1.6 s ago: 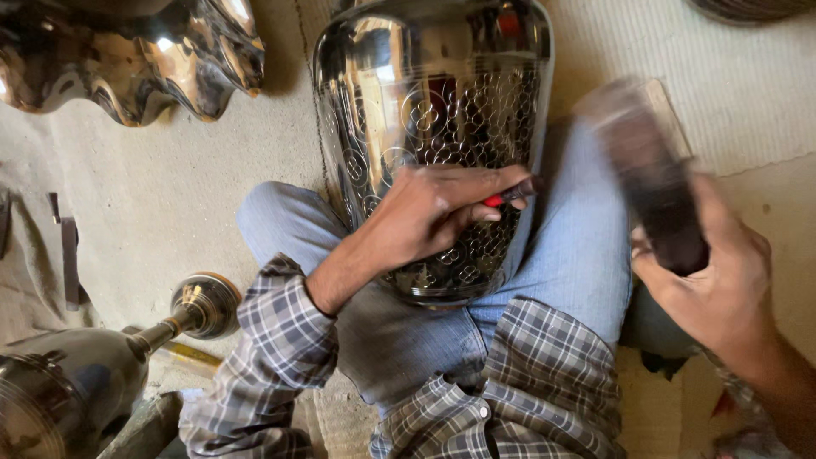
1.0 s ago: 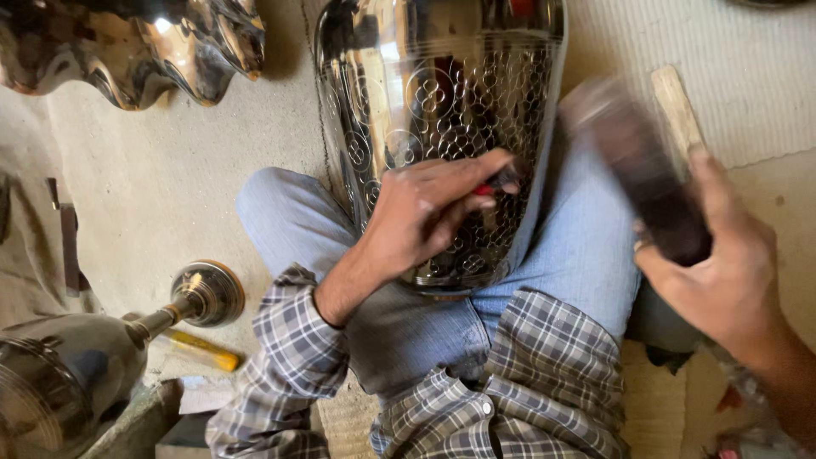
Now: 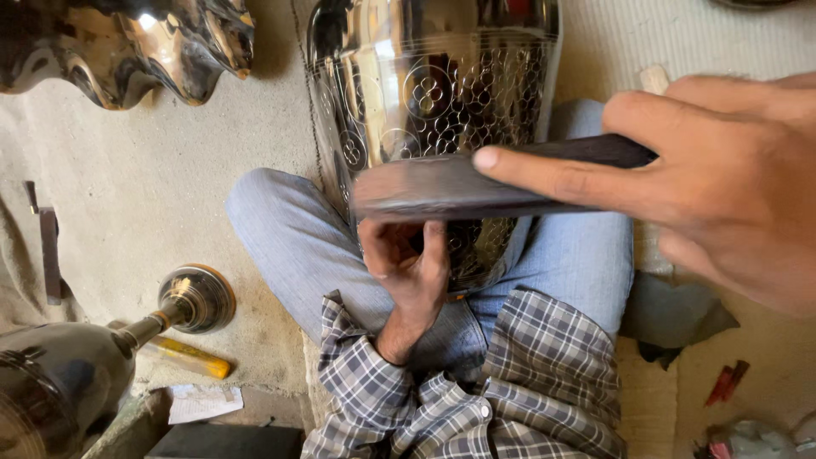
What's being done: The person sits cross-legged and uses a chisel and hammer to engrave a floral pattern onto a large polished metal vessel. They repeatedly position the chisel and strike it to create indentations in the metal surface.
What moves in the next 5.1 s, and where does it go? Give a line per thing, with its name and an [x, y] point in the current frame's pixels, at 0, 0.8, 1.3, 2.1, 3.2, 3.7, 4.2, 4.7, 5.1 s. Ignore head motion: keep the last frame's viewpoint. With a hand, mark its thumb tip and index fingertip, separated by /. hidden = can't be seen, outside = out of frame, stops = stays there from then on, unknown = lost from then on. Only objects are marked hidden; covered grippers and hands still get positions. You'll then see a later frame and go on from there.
small metal chisel with red band: hidden [468, 185] [509, 197] [463, 189] [449, 196] [498, 196] [534, 222] [471, 200] [449, 210]
dark flat wooden mallet: [510, 179] [569, 153] [638, 179] [557, 153] [559, 156] [579, 175] [701, 194] [567, 180] [535, 177]
left hand: [435, 218]/[380, 212] [475, 192]/[475, 158] [476, 199]/[521, 176] [463, 199]/[460, 167] [460, 207]/[446, 182] [491, 205]/[510, 173] [503, 224]/[553, 210] [466, 212]/[470, 174] [456, 212]/[437, 177]
right hand: [623, 175]/[489, 169] [663, 208]/[628, 157] [624, 247]/[670, 164] [637, 205]/[602, 126] [649, 200]/[593, 141] [625, 228]/[651, 135] [619, 270]/[668, 213] [628, 222]/[616, 144] [641, 215]/[568, 153]

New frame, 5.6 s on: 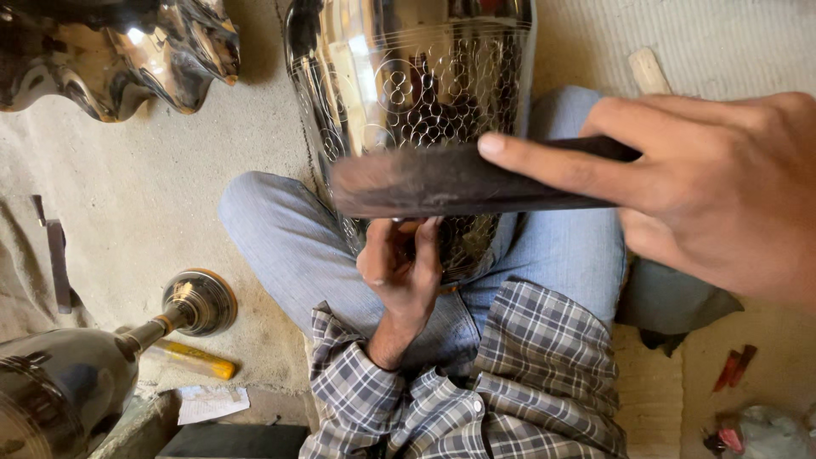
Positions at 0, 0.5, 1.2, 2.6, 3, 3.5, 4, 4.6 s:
small metal chisel with red band: hidden hidden [449, 185] [547, 233] [552, 180] [496, 199] [498, 206] [456, 200]
dark flat wooden mallet: [485, 179] [445, 205] [624, 138] [672, 228] [736, 268] [663, 241] [620, 219] [591, 169]
left hand: [425, 217]/[402, 198] [425, 230]/[384, 212] [460, 201]/[444, 161] [530, 234]/[583, 223] [533, 199]/[582, 172] [485, 212]/[513, 168] [474, 215]/[518, 192] [462, 210]/[459, 171]
right hand: [603, 186]/[501, 154] [599, 188]/[472, 180] [588, 236]/[619, 195] [622, 293]/[666, 248] [658, 294]/[758, 282] [611, 281]/[669, 236] [625, 267]/[656, 228] [633, 234]/[640, 154]

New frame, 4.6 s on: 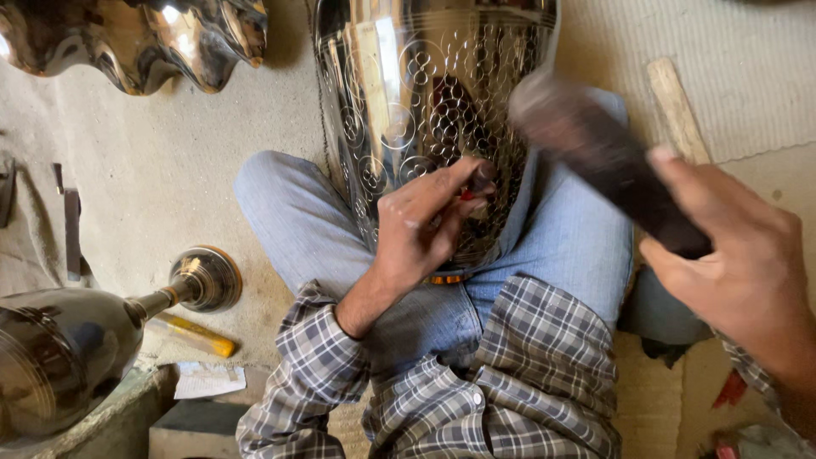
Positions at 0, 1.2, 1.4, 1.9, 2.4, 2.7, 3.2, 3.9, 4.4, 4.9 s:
small metal chisel with red band: [471, 189] [498, 197] [510, 198] [530, 229] [523, 259] [547, 188] [525, 216] [518, 200] [511, 214] [517, 229]
dark flat wooden mallet: [608, 166] [628, 183] [627, 203] [682, 258] [681, 338] [732, 370] [727, 267] [640, 236] [755, 266] [751, 273]
left hand: [475, 200]/[476, 159] [492, 204]/[508, 169] [500, 211]/[520, 174] [515, 232]/[563, 222] [504, 268]/[558, 269] [519, 197]/[570, 178] [511, 228]/[552, 197] [509, 217]/[543, 183] [503, 225]/[533, 199] [496, 231]/[543, 213]
right hand: [645, 233]/[659, 150] [640, 253]/[665, 172] [637, 267]/[665, 181] [627, 294]/[663, 268] [639, 281]/[666, 288] [652, 305]/[689, 309] [629, 302]/[746, 292] [618, 292]/[671, 240] [655, 288]/[786, 273] [647, 289]/[752, 271]

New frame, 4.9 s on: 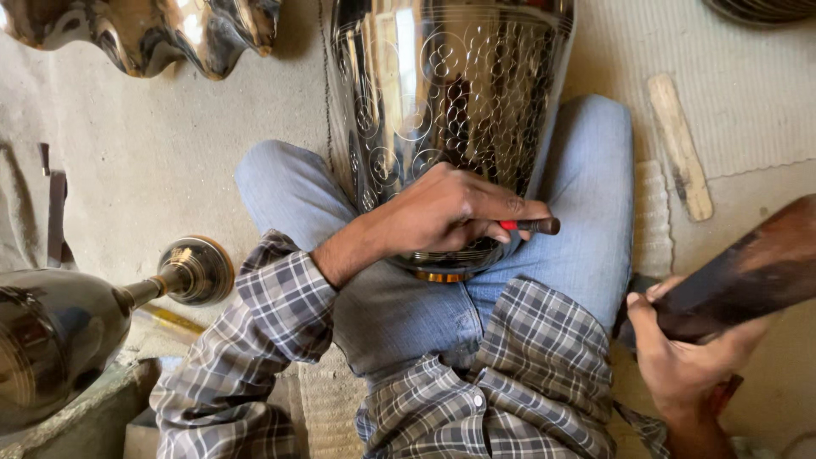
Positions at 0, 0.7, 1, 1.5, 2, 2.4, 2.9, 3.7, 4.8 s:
small metal chisel with red band: [519, 226] [517, 199] [515, 209] [487, 203] [450, 213] hidden hidden hidden [508, 226]
dark flat wooden mallet: [737, 278] [660, 259] [728, 266] [644, 195] [574, 185] [529, 232] [496, 231] [485, 213] [753, 277]
left hand: [498, 227]/[546, 210] [506, 212]/[544, 186] [504, 220]/[538, 196] [484, 209]/[499, 182] [459, 212]/[454, 187] [451, 238]/[431, 226] [455, 248]/[410, 231] [447, 234]/[419, 224] [492, 227]/[529, 212]
right hand: [638, 292]/[738, 275] [601, 297]/[669, 258] [639, 282]/[727, 256] [633, 250]/[667, 179] [660, 233]/[591, 175] [643, 240]/[535, 218] [610, 229]/[490, 228] [621, 221]/[497, 210] [649, 278]/[702, 260]

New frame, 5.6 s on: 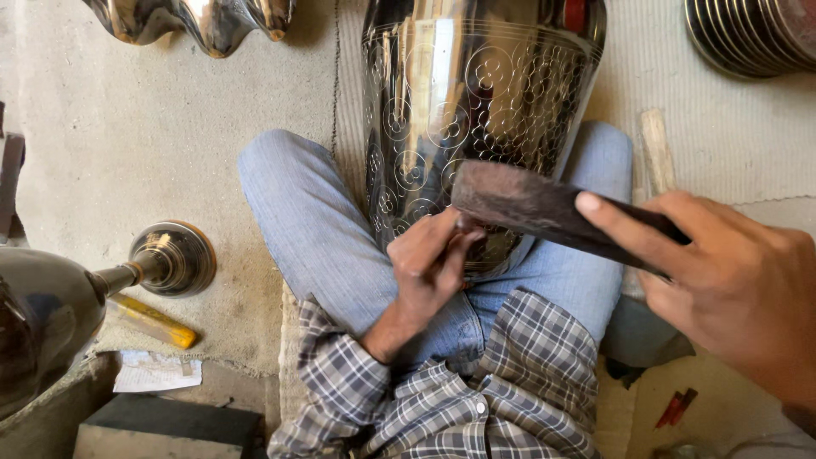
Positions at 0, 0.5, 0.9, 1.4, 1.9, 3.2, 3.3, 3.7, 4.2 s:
small metal chisel with red band: [462, 224] hidden hidden hidden [485, 205] [497, 225] [489, 221] [457, 212] [469, 214]
dark flat wooden mallet: [565, 214] [521, 225] [500, 229] [556, 200] [599, 222] [613, 239] [590, 218] [559, 206] [579, 204]
left hand: [470, 230]/[467, 209] [447, 233]/[418, 216] [455, 244]/[426, 223] [469, 219]/[465, 206] [488, 223]/[497, 186] [476, 234]/[501, 206] [478, 226]/[498, 202] [469, 214]/[449, 174] [483, 217]/[485, 191]
right hand: [637, 273]/[596, 203] [634, 277]/[530, 212] [618, 246]/[516, 214] [652, 235]/[578, 172] [637, 281]/[632, 199] [630, 273]/[628, 227] [616, 266]/[640, 198] [638, 261]/[586, 179] [651, 251]/[635, 192]

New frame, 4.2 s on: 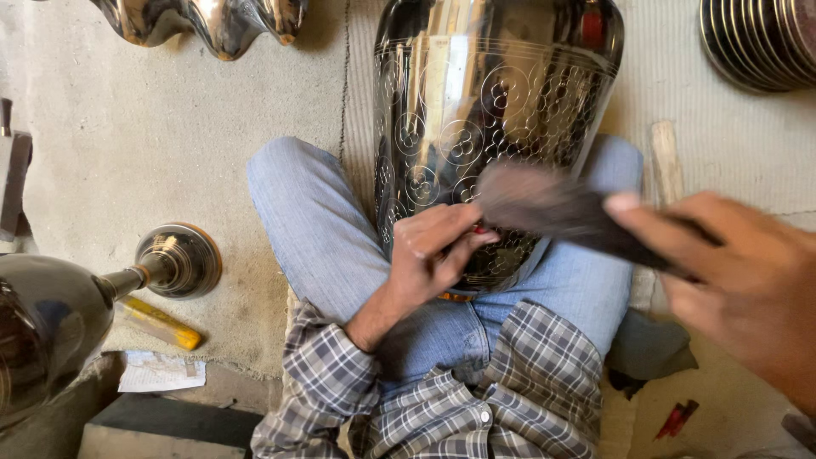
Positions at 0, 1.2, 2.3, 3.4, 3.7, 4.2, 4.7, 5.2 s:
small metal chisel with red band: [479, 228] [527, 263] [445, 214] [482, 209] [492, 207] [534, 238] [536, 259] [543, 245]
dark flat wooden mallet: [589, 219] [613, 305] [584, 192] [551, 195] [607, 183] [643, 264] [686, 311] [635, 291]
left hand: [493, 232]/[496, 207] [505, 253]/[554, 259] [469, 223]/[444, 197] [471, 218]/[447, 195] [500, 217]/[504, 188] [500, 226]/[549, 224] [507, 259]/[563, 253] [514, 241]/[573, 235]
right hand: [661, 270]/[647, 211] [627, 329]/[671, 314] [658, 251]/[636, 166] [659, 234]/[576, 176] [682, 252]/[624, 179] [629, 291]/[661, 252] [617, 309]/[635, 298] [618, 320]/[676, 294]

